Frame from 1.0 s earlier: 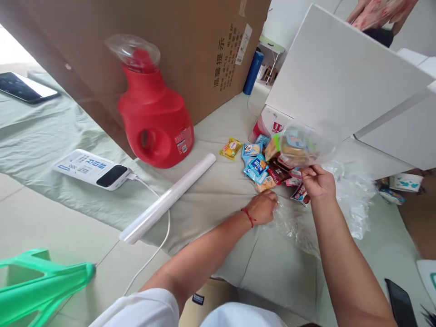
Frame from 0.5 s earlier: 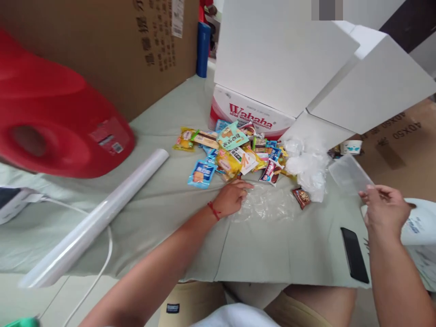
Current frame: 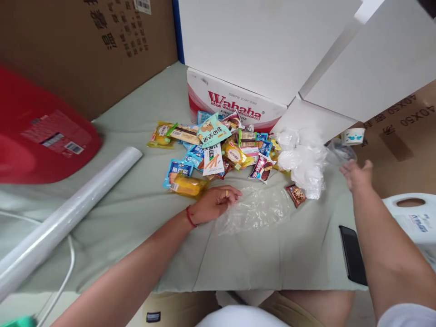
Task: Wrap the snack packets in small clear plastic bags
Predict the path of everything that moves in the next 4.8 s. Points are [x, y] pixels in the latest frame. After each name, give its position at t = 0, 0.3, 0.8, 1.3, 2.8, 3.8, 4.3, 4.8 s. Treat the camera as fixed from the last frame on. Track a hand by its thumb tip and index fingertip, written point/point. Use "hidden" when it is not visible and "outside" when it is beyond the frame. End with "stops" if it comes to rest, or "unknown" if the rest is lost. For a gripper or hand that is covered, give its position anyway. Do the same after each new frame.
clear plastic wrap sheet: [255, 209] [255, 209] [253, 206] [261, 226] [257, 249] [256, 252] [256, 272] [256, 272]
maroon and white chocolate snack packet: [262, 168] [262, 168] [262, 168] [262, 168] [262, 168] [270, 174] [280, 218] [236, 273]
blue biscuit packet: [178, 173] [178, 173] [178, 173] [178, 173] [178, 173] [178, 173] [178, 173] [222, 214]
left hand: [231, 207]/[232, 208] [234, 209]/[241, 189] [226, 186]/[225, 179] [224, 193]/[226, 194] [245, 219]/[246, 209] [232, 229]/[224, 208] [207, 205]/[204, 200] unknown
right hand: [350, 160]/[353, 153] [288, 188]/[283, 185] [239, 224]/[237, 199] [256, 295]/[246, 294] [218, 310]/[216, 310] [270, 174]/[273, 176] [284, 226]/[277, 216] [241, 291]/[235, 265]

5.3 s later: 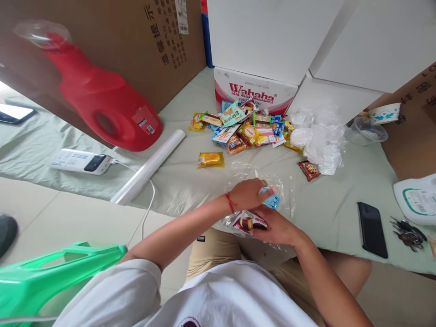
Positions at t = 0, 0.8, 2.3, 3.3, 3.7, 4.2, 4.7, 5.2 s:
clear plastic wrap sheet: [264, 202] [264, 202] [264, 202] [256, 208] [257, 214] [262, 214] [261, 213] [244, 204]
maroon and white chocolate snack packet: [249, 223] [261, 199] [248, 198] [254, 199] [254, 199] [259, 201] [260, 201] [247, 200]
left hand: [272, 190]/[266, 191] [246, 190]/[250, 179] [236, 182]/[241, 174] [253, 216]/[260, 209] [229, 217]/[242, 222] [250, 211]/[258, 205] [249, 210]/[258, 209] [237, 216]/[247, 191]
right hand: [253, 231]/[244, 219] [260, 210]/[262, 188] [250, 208]/[250, 189] [260, 187]/[255, 190] [261, 214]/[243, 205] [268, 236]/[260, 223] [269, 221]/[260, 218] [257, 192]/[253, 192]

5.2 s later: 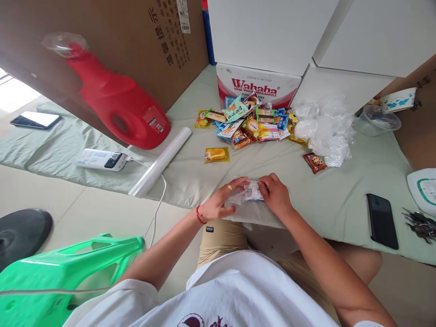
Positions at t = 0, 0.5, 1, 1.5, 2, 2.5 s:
clear plastic wrap sheet: [249, 193] [249, 188] [250, 189] [268, 190] [274, 190] [273, 187]
maroon and white chocolate snack packet: [252, 191] [251, 188] [250, 189] [267, 190] [272, 190] [271, 187]
left hand: [242, 206]/[251, 182] [238, 180]/[234, 174] [249, 177]/[245, 180] [258, 189]/[263, 187] [261, 188]/[263, 188] [262, 190]/[262, 182]
right hand: [262, 183]/[258, 184] [261, 184]/[259, 186] [259, 183]/[257, 185] [271, 176]/[270, 178] [276, 199]/[278, 173] [281, 182]/[286, 171]

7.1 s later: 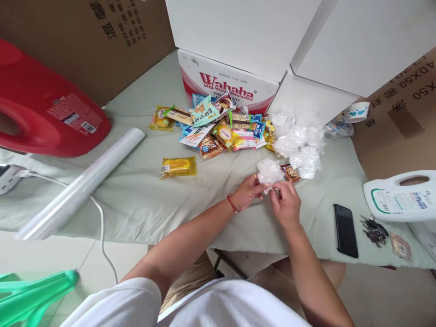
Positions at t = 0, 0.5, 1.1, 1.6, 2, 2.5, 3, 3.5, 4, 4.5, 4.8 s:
crumpled clear plastic wrap sheet: [270, 176] [299, 186] [284, 197] [256, 203] [245, 225] [252, 208] [252, 206] [260, 211] [253, 211] [250, 210] [240, 220]
small wad of clear plastic: [268, 169] [265, 171] [271, 173] [271, 173] [266, 169] [285, 148] stops
left hand: [272, 184]/[270, 181] [267, 176]/[266, 175] [280, 196]/[271, 198] [242, 199]/[238, 198] [233, 209]/[229, 210] [236, 200]/[232, 199] [240, 205]/[237, 204] [250, 211]/[250, 220] [236, 203]/[227, 202] [236, 196]/[225, 214] [225, 202]/[211, 210]
right hand: [275, 189]/[273, 187] [298, 188]/[303, 189] [281, 208]/[284, 208] [291, 208]/[294, 202] [260, 180]/[269, 165] [291, 137]/[308, 119] [264, 194]/[262, 195] [281, 205]/[278, 206] [290, 220]/[288, 218] [261, 230]/[274, 204] [284, 207]/[280, 205]

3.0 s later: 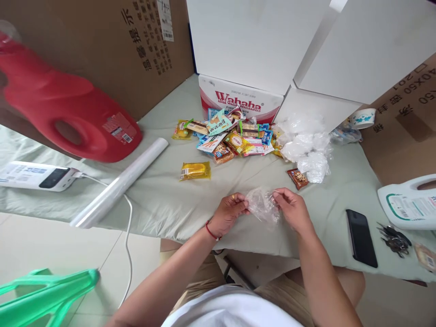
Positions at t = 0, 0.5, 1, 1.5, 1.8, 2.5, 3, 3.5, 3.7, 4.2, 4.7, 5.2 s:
crumpled clear plastic wrap sheet: [262, 204] [270, 210] [264, 211] [262, 209] [251, 219] [255, 214] [249, 219] [248, 213] [243, 218] [251, 220] [260, 212] [261, 215]
left hand: [250, 202]/[248, 203] [260, 208]/[260, 218] [247, 202]/[239, 201] [247, 192]/[237, 210] [238, 198]/[226, 206] [227, 198]/[221, 205] [216, 239]/[205, 218] [220, 189]/[221, 204] [205, 198]/[203, 205] [248, 203]/[254, 196] [236, 193]/[233, 177] [238, 194]/[231, 177]
right hand: [272, 194]/[271, 195] [289, 202]/[287, 205] [299, 217]/[297, 218] [271, 227]/[283, 204] [292, 205]/[288, 205] [301, 195]/[281, 199] [260, 197]/[258, 195] [281, 206]/[277, 193] [281, 199]/[280, 200] [278, 195]/[278, 198] [287, 218]/[291, 202] [306, 213]/[303, 210]

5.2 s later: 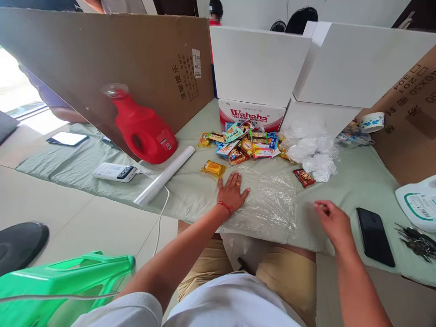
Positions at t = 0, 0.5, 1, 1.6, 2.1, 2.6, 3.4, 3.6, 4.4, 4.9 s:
crumpled clear plastic wrap sheet: [266, 202] [261, 197] [256, 197] [261, 191] [266, 196] [263, 198] stops
white biscuit-stick packet: [229, 147] [229, 147] [229, 147] [229, 147] [229, 147] [226, 147] [274, 187] [257, 199] [268, 188] [270, 188]
yellow cake packet with round label: [246, 146] [246, 146] [246, 146] [246, 146] [246, 146] [246, 146] [255, 172] [257, 171] [261, 174] [277, 167]
left hand: [248, 189]/[243, 175] [248, 187]/[239, 173] [246, 187]/[245, 172] [218, 184]/[220, 190] [250, 193]/[247, 178] [240, 189]/[240, 178] [240, 188]/[241, 177] [240, 188]/[240, 177] [236, 186]/[239, 177] [244, 212]/[248, 197]
right hand: [308, 204]/[307, 203] [282, 173]/[282, 170] [256, 171]/[258, 173] [281, 171]/[284, 175] [294, 176]/[298, 173] [225, 155]/[222, 150] [266, 180]/[260, 184] [253, 184]/[245, 182] [277, 185]/[265, 181] [277, 173]/[273, 160]

